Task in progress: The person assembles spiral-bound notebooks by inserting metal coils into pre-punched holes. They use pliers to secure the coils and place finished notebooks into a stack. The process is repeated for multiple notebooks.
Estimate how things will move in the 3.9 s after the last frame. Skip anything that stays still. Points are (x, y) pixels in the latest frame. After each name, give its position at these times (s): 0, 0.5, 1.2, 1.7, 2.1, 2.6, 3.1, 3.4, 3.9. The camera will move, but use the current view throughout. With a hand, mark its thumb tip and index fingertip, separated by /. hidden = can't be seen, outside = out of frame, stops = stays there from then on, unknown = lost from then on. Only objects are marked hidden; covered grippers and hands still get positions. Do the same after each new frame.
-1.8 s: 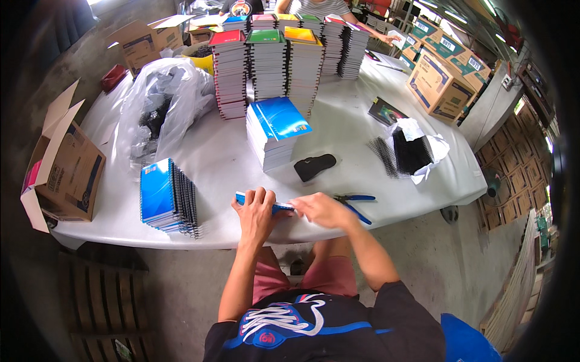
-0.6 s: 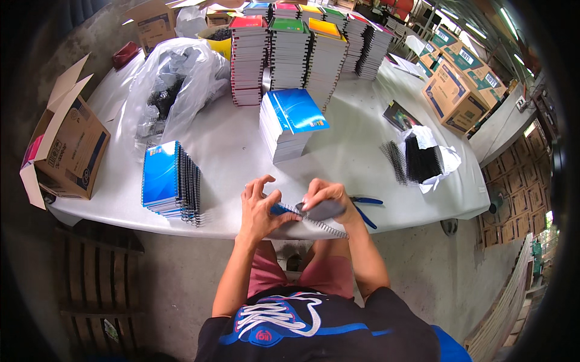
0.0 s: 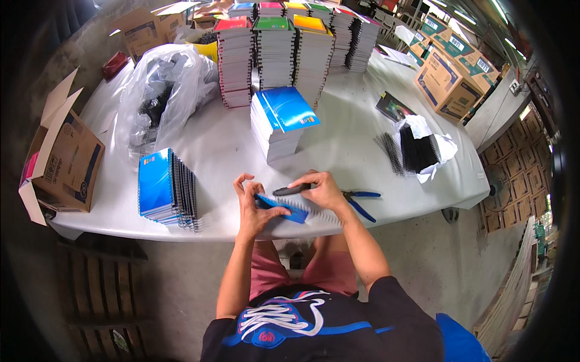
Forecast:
blue notebook: (280, 209) (278, 209) (279, 203) (283, 192) (290, 194) (283, 185) (280, 193) (279, 195) (179, 171)
blue-handled pliers: (360, 201) (360, 201) (360, 204) (348, 218) (309, 220) (313, 242) (351, 210) (363, 210) (363, 210)
flat black rubber pad: (293, 190) (287, 189) (332, 163) stops
black metal spiral coil: (305, 209) (295, 209) (287, 195) (294, 185) (299, 188) (298, 181) (280, 181) (277, 181) (165, 168)
left hand: (289, 213)/(261, 194) (287, 213)/(251, 184) (258, 191)/(250, 187) (281, 198)/(253, 183) (284, 201)/(255, 186) (282, 203)/(268, 200) (257, 194)/(215, 178) (239, 199)/(210, 183) (145, 222)/(126, 217)
right hand: (300, 198)/(289, 190) (287, 201)/(278, 192) (344, 186)/(349, 162) (336, 219)/(344, 201) (299, 227)/(303, 206) (311, 225)/(297, 224) (345, 212)/(352, 197) (316, 203)/(318, 185) (197, 143)/(202, 127)

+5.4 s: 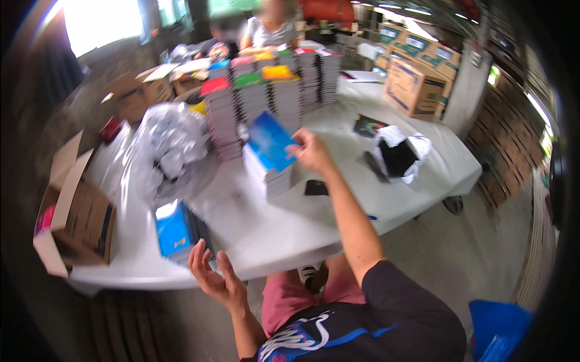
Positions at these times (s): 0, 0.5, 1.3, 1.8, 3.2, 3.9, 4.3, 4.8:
blue notebook: (272, 141) (271, 226) (275, 236) (273, 234) (276, 237) (277, 249) (275, 243) (278, 244)
flat black rubber pad: (316, 188) (316, 188) (316, 188) (316, 188) (316, 188) (319, 208) (306, 230) (302, 225)
black metal spiral coil: hidden hidden hidden (301, 228) (303, 236) (319, 248) (317, 245) (316, 242)
left hand: (218, 253)/(196, 241) (265, 232)/(259, 225) (291, 233)/(269, 233) (290, 232)/(273, 231) (295, 240)/(272, 233) (298, 250)/(276, 244) (297, 246)/(275, 240) (296, 244)/(270, 239)
right hand: (283, 152)/(290, 146) (335, 187)/(340, 168) (358, 163)/(357, 149) (296, 235)/(290, 227) (297, 228)/(293, 226) (314, 217)/(306, 212) (312, 236)/(300, 231) (309, 234)/(293, 228)

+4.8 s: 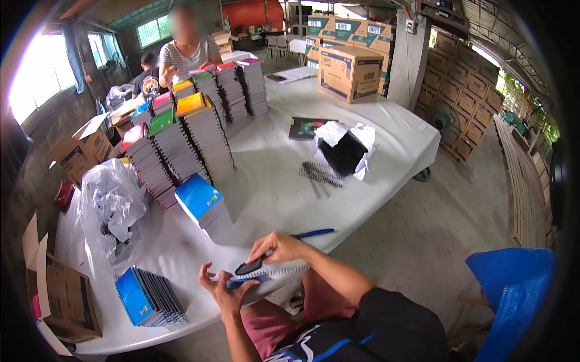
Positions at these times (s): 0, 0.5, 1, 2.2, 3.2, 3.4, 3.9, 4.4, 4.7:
blue notebook: (239, 282) (246, 283) (248, 285) (229, 256) (215, 257) (217, 256) (216, 255) (202, 278) (135, 280)
blue-handled pliers: (311, 234) (311, 234) (311, 234) (303, 239) (239, 284) (241, 284) (245, 292) (287, 243) (287, 243)
flat black rubber pad: (251, 266) (246, 272) (228, 286) (288, 188) stops
black metal spiral coil: (276, 272) (268, 275) (254, 281) (228, 249) (220, 250) (220, 250) (218, 250) (193, 264) (126, 285)
left hand: (257, 279)/(230, 280) (255, 283)/(212, 267) (254, 285)/(213, 270) (225, 264)/(219, 267) (227, 271)/(221, 274) (228, 271)/(220, 272) (224, 270)/(215, 274) (176, 298)/(168, 292) (142, 323)/(127, 323)
right hand: (267, 265)/(248, 264) (257, 269)/(240, 269) (243, 277)/(224, 276) (299, 245)/(295, 228) (250, 290)/(236, 274) (250, 291)/(238, 273) (253, 288)/(244, 281) (233, 269)/(225, 247) (140, 254)/(132, 235)

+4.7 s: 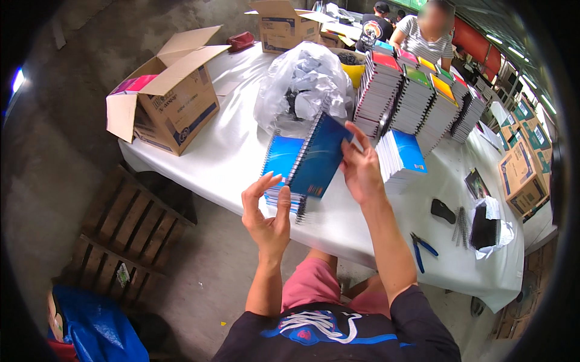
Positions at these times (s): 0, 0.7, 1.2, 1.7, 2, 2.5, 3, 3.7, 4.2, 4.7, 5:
blue notebook: (319, 156) (288, 162) stops
blue notebook: (410, 152) (410, 152) (410, 152) (407, 153) (405, 146) (415, 147) (390, 218) (366, 232) (367, 232) (369, 227) (372, 227)
black metal spiral coil: (304, 150) (268, 161) stops
left hand: (285, 191)/(270, 178) (280, 183)/(260, 166) (263, 189)/(243, 175) (366, 208)/(360, 185) (407, 189)/(400, 161) (408, 184)/(393, 153) (371, 207)/(390, 198) (386, 242)/(373, 229) (387, 242)/(373, 227) (389, 239)/(377, 222) (393, 241)/(377, 221)
right hand: (347, 144)/(349, 124) (296, 145)/(291, 130) (350, 135)/(360, 115) (411, 158)/(418, 160) (412, 154)/(416, 153) (420, 152)/(421, 152) (456, 206)/(467, 203) (470, 207)/(473, 195) (396, 243)/(398, 233) (397, 245)/(396, 237) (400, 241)/(397, 234)

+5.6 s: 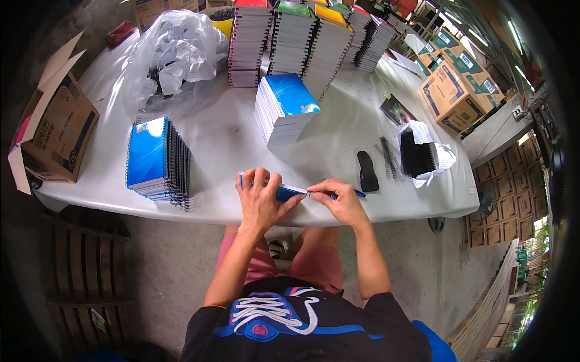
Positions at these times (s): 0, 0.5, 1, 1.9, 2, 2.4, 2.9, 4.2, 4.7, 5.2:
blue notebook: (275, 189) (274, 188) (275, 187) (278, 197) (279, 195) (284, 193) (286, 196) (271, 175) (268, 168) (246, 164)
blue-handled pliers: (350, 194) (350, 194) (350, 194) (350, 194) (350, 194) (350, 194) (350, 194) (296, 196) (285, 217) (344, 195)
flat black rubber pad: (367, 171) (367, 171) (367, 171) (314, 204) (323, 186) (306, 175) (307, 174) (328, 151) stops
black metal spiral coil: (313, 193) (306, 193) (330, 208) (324, 217) (321, 207) (310, 198) (300, 197) (280, 167) (278, 158) (240, 149)
left hand: (299, 196)/(278, 183) (292, 196)/(279, 182) (288, 195)/(277, 183) (303, 207)/(280, 187) (302, 205)/(280, 187) (299, 201)/(274, 181) (295, 201)/(260, 171) (269, 181)/(220, 158) (265, 183)/(223, 166) (224, 173)/(199, 161)
right hand: (313, 191)/(311, 187) (302, 193)/(306, 188) (305, 187)/(311, 191) (323, 195)/(315, 187) (326, 189)/(316, 182) (313, 183)/(305, 175) (305, 180)/(294, 173) (290, 215)/(290, 184) (289, 218)/(276, 199) (324, 197)/(338, 176)

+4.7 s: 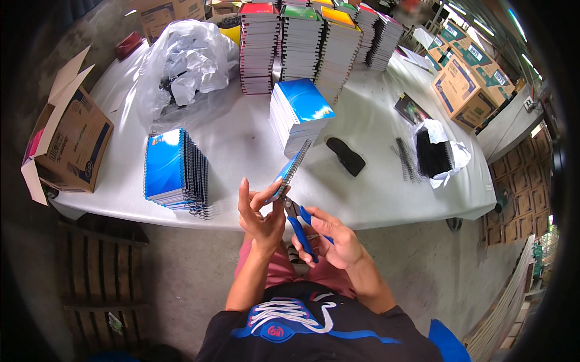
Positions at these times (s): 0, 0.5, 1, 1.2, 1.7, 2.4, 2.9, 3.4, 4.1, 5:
blue notebook: (285, 176) (263, 173) (154, 155) (167, 161) (160, 162) stops
blue notebook: (304, 100) (304, 100) (304, 100) (304, 100) (309, 100) (293, 156) (284, 202) (285, 199) (288, 195) (290, 194)
blue-handled pliers: (303, 224) (362, 199) stops
black metal spiral coil: (295, 167) (257, 159) (132, 161) (147, 166) (142, 164) stops
black metal spiral coil: hidden hidden hidden hidden hidden hidden (403, 154) (349, 187) (332, 201) (326, 198)
left hand: (282, 190)/(240, 175) (241, 182)/(216, 170) (149, 187)/(131, 181) (156, 181)/(148, 176) (162, 201)/(149, 195) (279, 169)/(272, 151) (303, 211)/(293, 189) (315, 200)/(294, 191) (318, 202)/(296, 188) (313, 202)/(293, 190)
right hand: (307, 225)/(294, 206) (342, 202)/(355, 180) (179, 127)/(176, 110) (181, 132)/(182, 118) (323, 101)/(334, 99) (316, 168)/(321, 151) (408, 154)/(410, 143) (342, 185)/(336, 174) (325, 193)/(323, 182) (324, 188)/(326, 187)

